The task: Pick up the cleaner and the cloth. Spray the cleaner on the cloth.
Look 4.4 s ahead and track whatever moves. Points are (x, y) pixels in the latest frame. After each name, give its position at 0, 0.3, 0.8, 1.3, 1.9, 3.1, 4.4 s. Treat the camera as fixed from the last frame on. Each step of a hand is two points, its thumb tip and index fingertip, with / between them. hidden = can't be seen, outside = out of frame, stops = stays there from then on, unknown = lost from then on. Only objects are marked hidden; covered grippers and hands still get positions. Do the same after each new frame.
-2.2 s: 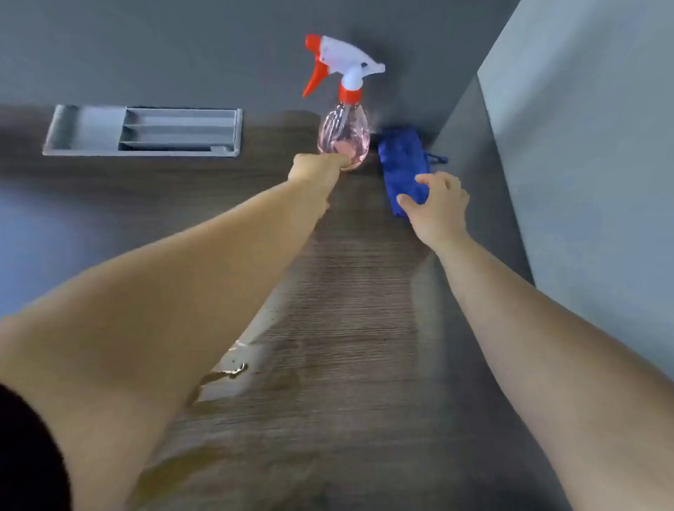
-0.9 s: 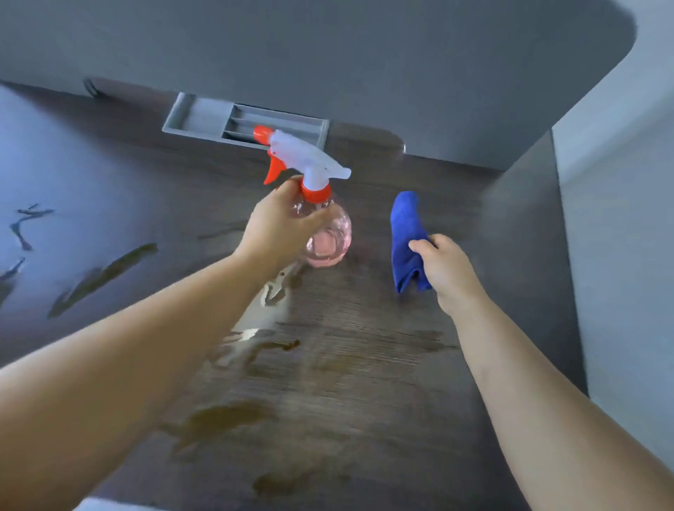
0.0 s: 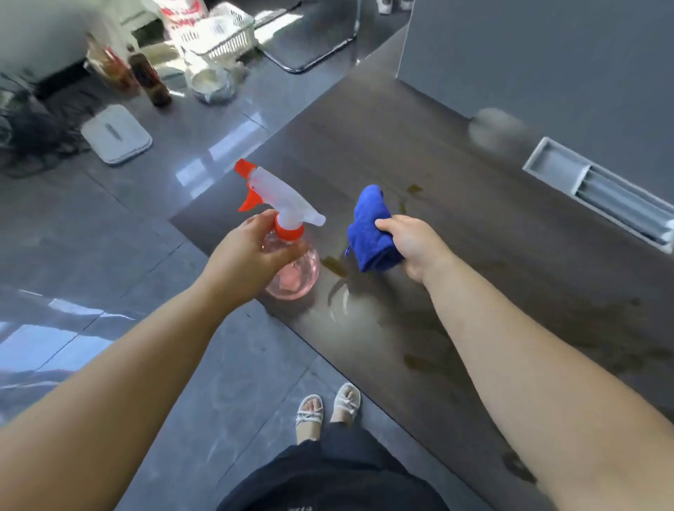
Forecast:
pink spray bottle with white and orange trigger: (290, 240) (269, 230) (274, 211) (307, 200) (345, 196) (347, 253) (363, 254)
blue cloth: (371, 232) (314, 196) (312, 186) (270, 148) stops
left hand: (308, 242)/(301, 219) (285, 227)/(278, 204) (286, 207)/(284, 188) (322, 202)/(326, 195) (327, 194)/(335, 183) (288, 239)/(293, 196) (287, 246)/(294, 197)
right hand: (376, 223)/(370, 227) (328, 188)/(324, 193) (332, 182)/(333, 171) (281, 169)/(289, 135) (322, 140)/(321, 136) (313, 208)/(309, 195) (336, 209)/(336, 212)

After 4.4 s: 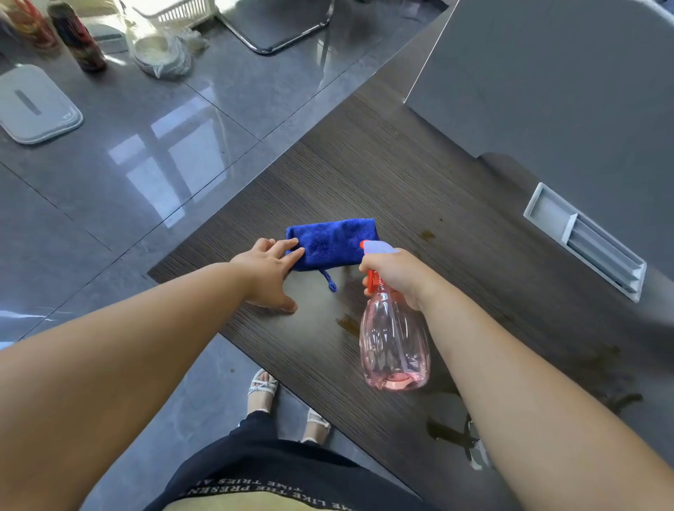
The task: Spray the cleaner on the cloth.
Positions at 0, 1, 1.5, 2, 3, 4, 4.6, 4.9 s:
pink spray bottle with white and orange trigger: (391, 321) (357, 328) (360, 323) (368, 316) (414, 303) (412, 278) (403, 185) (402, 184)
left hand: (301, 305)/(303, 243) (294, 305)/(298, 249) (292, 305)/(305, 258) (295, 307)/(306, 258) (306, 301)/(307, 258) (307, 297)/(307, 258) stops
right hand: (362, 270)/(359, 270) (313, 277)/(308, 265) (317, 272)/(314, 256) (338, 262)/(335, 244) (396, 249)/(388, 231) (392, 218)/(393, 219) (402, 142)/(411, 144) (380, 200)/(418, 182)

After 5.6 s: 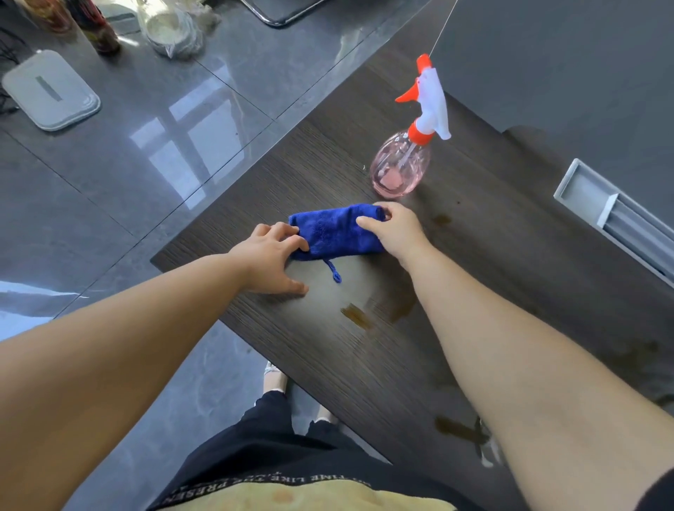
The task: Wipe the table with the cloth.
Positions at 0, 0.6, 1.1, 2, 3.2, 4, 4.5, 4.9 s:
blue cloth: (336, 232) (351, 227) (331, 234) (373, 325) (364, 319) (416, 273) (420, 271) (430, 272)
left hand: (309, 285)/(309, 242) (301, 255)/(299, 238) (295, 277)/(294, 255) (321, 316)/(316, 283) (312, 362)/(338, 269) stops
right hand: (358, 220)/(373, 206) (349, 269)/(356, 251) (328, 260)/(324, 222) (368, 359)/(371, 328) (344, 348)/(353, 318) (387, 277)/(408, 255) (388, 273)/(409, 253) (405, 278)/(423, 256)

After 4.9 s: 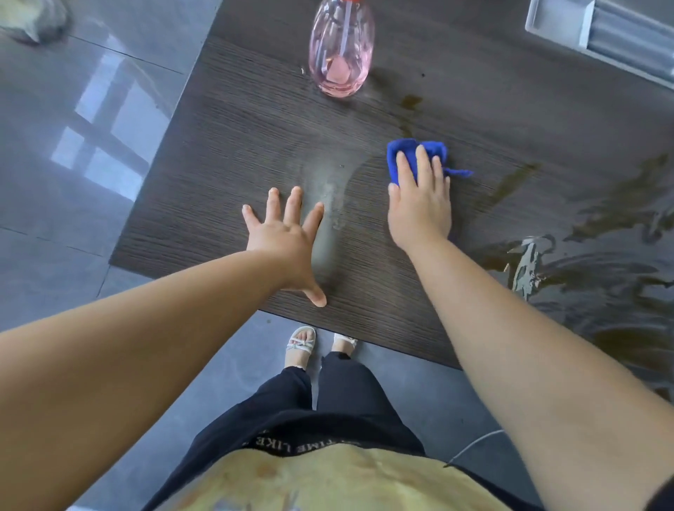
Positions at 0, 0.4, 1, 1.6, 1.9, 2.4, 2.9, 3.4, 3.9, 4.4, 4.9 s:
blue cloth: (417, 166) (408, 188) (438, 118) (426, 91) (419, 135) (410, 125) (386, 159) (390, 180) (372, 230) (400, 271) (449, 296)
left hand: (325, 300)/(318, 198) (352, 239)/(324, 152) (347, 247)/(319, 154) (348, 247)/(317, 152) (347, 245)/(317, 153) (347, 246)/(316, 152) (346, 245)/(317, 151) (341, 237)/(319, 168) (294, 240)/(304, 208) (328, 271)/(348, 252) (389, 285)/(399, 258)
right hand: (393, 183)/(404, 152) (403, 216)/(396, 189) (420, 139)/(427, 107) (400, 109)/(408, 78) (413, 160)/(406, 138) (405, 150)/(399, 120) (391, 186)/(377, 166) (391, 209)/(378, 186) (370, 259)/(360, 233) (396, 300)/(387, 272) (441, 325)/(434, 295)

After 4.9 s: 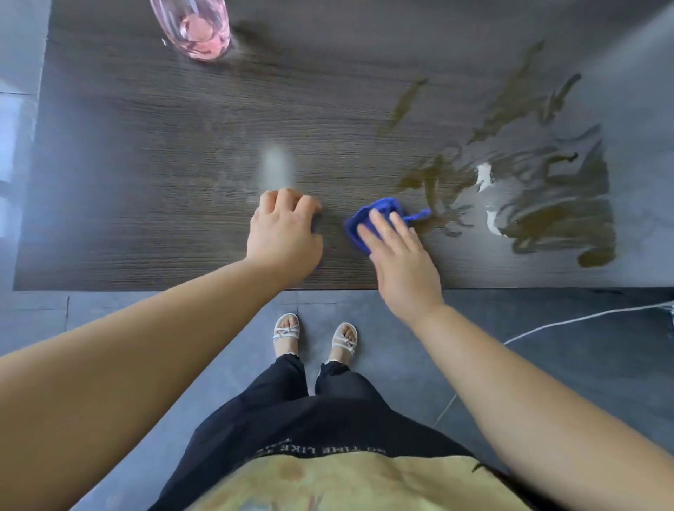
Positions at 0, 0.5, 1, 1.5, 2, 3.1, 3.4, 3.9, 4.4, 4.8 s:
blue cloth: (375, 225) (438, 213) (434, 173) (420, 170) (403, 143) (391, 79) (381, 126) (372, 167) (371, 195) (362, 204)
left hand: (309, 228)/(314, 202) (339, 231)/(329, 194) (351, 274)/(331, 192) (354, 224)/(327, 196) (333, 225)/(301, 131) (333, 224)/(299, 129) (332, 225)/(298, 130) (332, 225)/(299, 130) (332, 224)/(302, 130) (329, 218)/(304, 133)
right hand: (375, 254)/(363, 229) (424, 231)/(425, 203) (417, 192)/(420, 160) (406, 192)/(405, 164) (382, 162)/(386, 131) (368, 101)/(373, 69) (385, 153)/(370, 133) (383, 192)/(362, 178) (378, 222)/(360, 199) (352, 239)/(346, 211)

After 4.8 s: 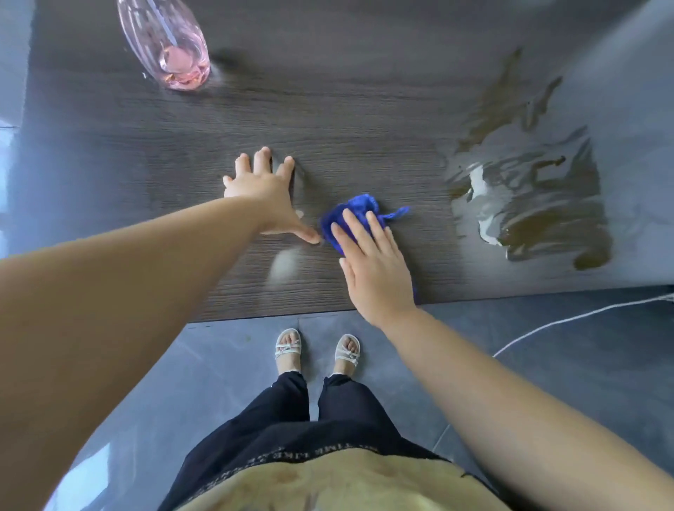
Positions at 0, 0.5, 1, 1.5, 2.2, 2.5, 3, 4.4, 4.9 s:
blue cloth: (353, 223) (385, 240) (434, 240) (431, 226) (449, 156) (439, 188) (442, 130) (419, 161) (393, 125)
left hand: (320, 240)/(289, 156) (367, 242)/(364, 202) (416, 293)/(395, 201) (416, 292)/(390, 198) (417, 290)/(390, 198) (415, 225)/(384, 186) (395, 203)/(367, 128) (395, 202)/(365, 126) (390, 172)/(355, 123)
right hand: (345, 259)/(337, 231) (382, 277)/(369, 250) (433, 276)/(419, 250) (437, 262)/(416, 239) (443, 181)/(431, 158) (433, 222)/(424, 193) (428, 156)/(426, 127) (421, 193)/(406, 173) (398, 154)/(382, 137)

